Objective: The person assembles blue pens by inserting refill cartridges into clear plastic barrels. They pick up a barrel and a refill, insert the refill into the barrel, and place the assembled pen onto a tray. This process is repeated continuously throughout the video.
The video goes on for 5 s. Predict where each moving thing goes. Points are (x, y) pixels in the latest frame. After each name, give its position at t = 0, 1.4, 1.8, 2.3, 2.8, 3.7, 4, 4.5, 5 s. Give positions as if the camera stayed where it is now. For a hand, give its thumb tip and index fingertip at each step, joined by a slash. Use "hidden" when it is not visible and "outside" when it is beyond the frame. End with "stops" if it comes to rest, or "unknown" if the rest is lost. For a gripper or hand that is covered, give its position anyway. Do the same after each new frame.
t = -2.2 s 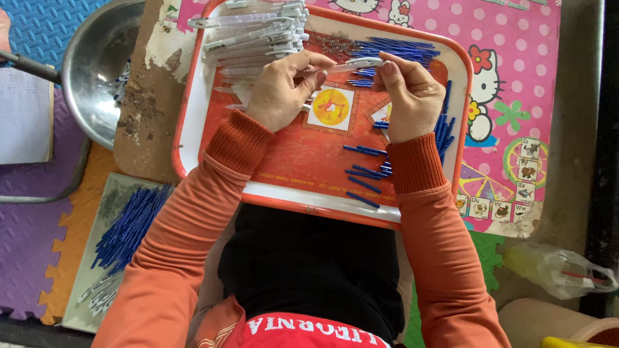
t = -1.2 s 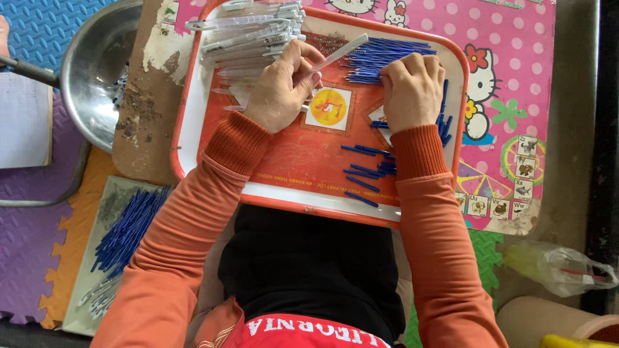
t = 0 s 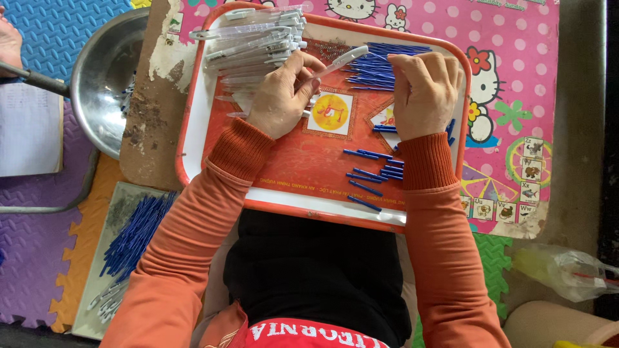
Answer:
clear pen barrel with white clip: (334, 66) (344, 83) (346, 84) (347, 85) (346, 85) (348, 87) (353, 87) stops
short blue pen plunger: hidden (385, 125) (394, 78) (395, 79) (398, 81) (396, 84) (406, 77) (395, 76) (392, 77)
left hand: (319, 80)/(321, 72) (323, 92)/(331, 86) (324, 92)/(331, 87) (326, 94)/(333, 88) (327, 93)/(332, 88) (328, 93)/(333, 88) (333, 93)/(337, 90) stops
right hand: (398, 60)/(391, 61) (388, 125)/(390, 123) (396, 91)/(391, 82) (398, 88)/(393, 82) (398, 91)/(401, 82) (397, 92)/(404, 80) (409, 74)/(422, 66) (409, 72)/(408, 68) (400, 75)/(399, 72)

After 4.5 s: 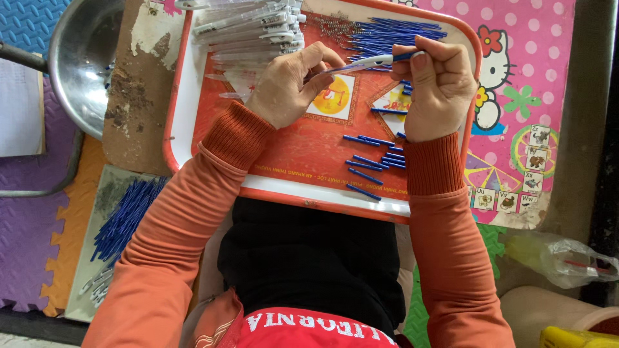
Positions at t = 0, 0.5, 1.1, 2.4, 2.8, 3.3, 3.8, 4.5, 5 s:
left hand: (336, 73)/(338, 69) (337, 76)/(342, 69) (338, 77)/(346, 68) (338, 78)/(345, 70) (338, 79)/(346, 69) (337, 80)/(347, 72) (340, 81)/(346, 73) (225, 41)/(233, 41) (92, 127)/(82, 115)
right hand: (421, 52)/(420, 48) (411, 55)/(409, 52) (411, 54)/(408, 57) (408, 58)/(405, 48) (408, 57)/(405, 56) (403, 62)/(403, 57) (405, 60)/(403, 53) (392, 66)/(391, 59) (392, 71)/(388, 67)

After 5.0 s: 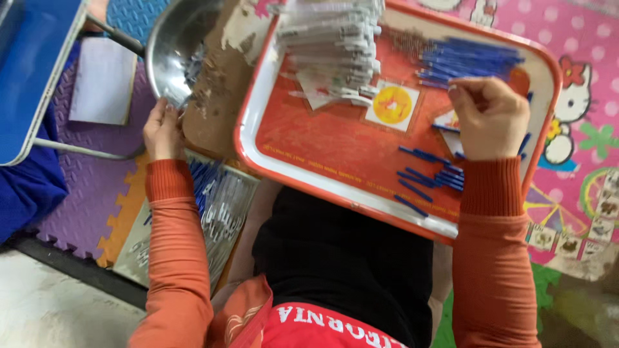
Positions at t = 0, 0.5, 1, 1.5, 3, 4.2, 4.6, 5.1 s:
left hand: (172, 109)/(165, 98) (203, 98)/(196, 82) (214, 97)/(208, 84) outside (363, 36)/outside (355, 35)/(362, 13) (304, 81)/(299, 32) (254, 118)/(247, 86)
right hand: (457, 87)/(453, 83) (473, 86)/(477, 76) (568, 180)/(566, 179) (560, 184)/(561, 179) (563, 216)/(578, 200) (564, 224)/(579, 197) (536, 228)/(545, 210) (522, 222)/(520, 218)

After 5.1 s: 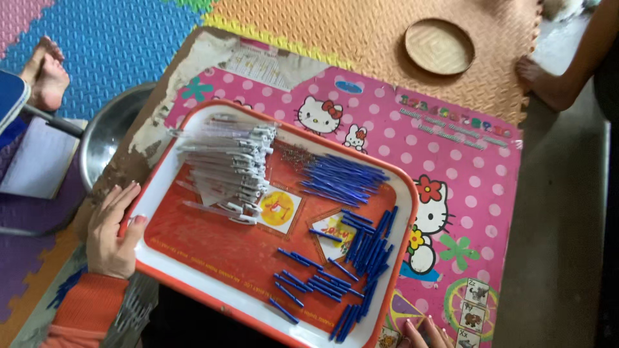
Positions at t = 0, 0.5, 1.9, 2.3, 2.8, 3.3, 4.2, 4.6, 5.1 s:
clear pen barrel with white clip: hidden hidden (202, 184) (218, 194) (279, 189) (286, 198) (289, 198) (288, 195) (292, 200)
left hand: (139, 218)/(139, 188) (127, 226)/(142, 204) (187, 190)/(188, 180) (186, 172)/(201, 151) (280, 191)/(295, 171) (289, 204)/(301, 183) (286, 205)/(298, 185) (288, 202)/(300, 180) (292, 206)/(304, 184)
right hand: (413, 326)/(410, 323) (419, 337)/(413, 331) (311, 255)/(303, 251) (287, 197)/(277, 177) (331, 196)/(334, 188) (305, 201)/(317, 197) (314, 197)/(311, 185) (317, 193)/(319, 185) (311, 193)/(314, 185)

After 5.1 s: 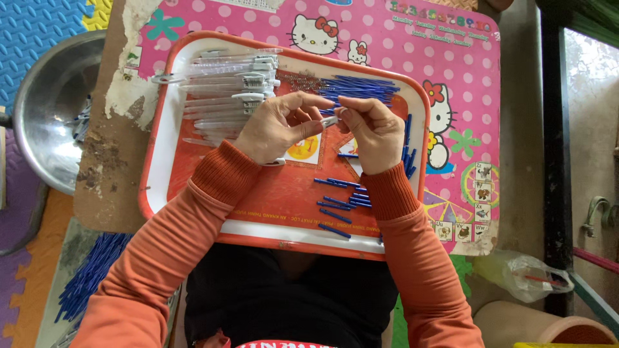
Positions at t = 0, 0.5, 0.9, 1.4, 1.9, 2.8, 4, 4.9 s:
clear pen barrel with white clip: (323, 123) (321, 118) (329, 110) (312, 84) (316, 95) (324, 115) (329, 118) (341, 120)
left hand: (326, 128)/(333, 103) (326, 124)/(331, 97) (318, 112)/(324, 108) (298, 92)/(308, 90) (302, 96)/(311, 93) (309, 117)/(317, 111) (314, 119)/(321, 114) (326, 124)/(335, 119)
right hand: (341, 110)/(341, 101) (336, 115)/(335, 106) (362, 105)/(366, 90) (351, 107)/(349, 106) (371, 100)/(363, 89) (369, 107)/(365, 87) (363, 118)/(360, 112) (374, 119)/(371, 115)

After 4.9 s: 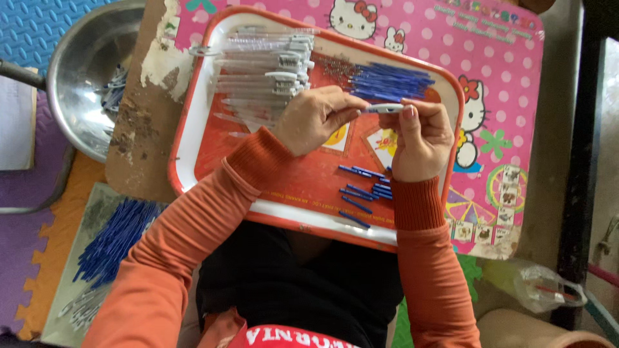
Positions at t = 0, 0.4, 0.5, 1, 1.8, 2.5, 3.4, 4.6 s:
clear pen barrel with white clip: hidden hidden hidden hidden (275, 150) (275, 150) (283, 163) (346, 114)
left hand: (360, 112)/(369, 108) (357, 116)/(367, 110) (356, 117)/(367, 112) (359, 119)/(368, 112) (60, 145)/(75, 150) (261, 146)/(262, 138) (280, 158)/(275, 151) (338, 112)/(335, 111)
right hand: (410, 110)/(406, 107) (426, 111)/(418, 107) (424, 112)/(417, 109) (423, 111)/(416, 107) (411, 109)/(404, 114) (399, 109)/(397, 116) (315, 130)/(325, 126) (381, 100)/(388, 97)

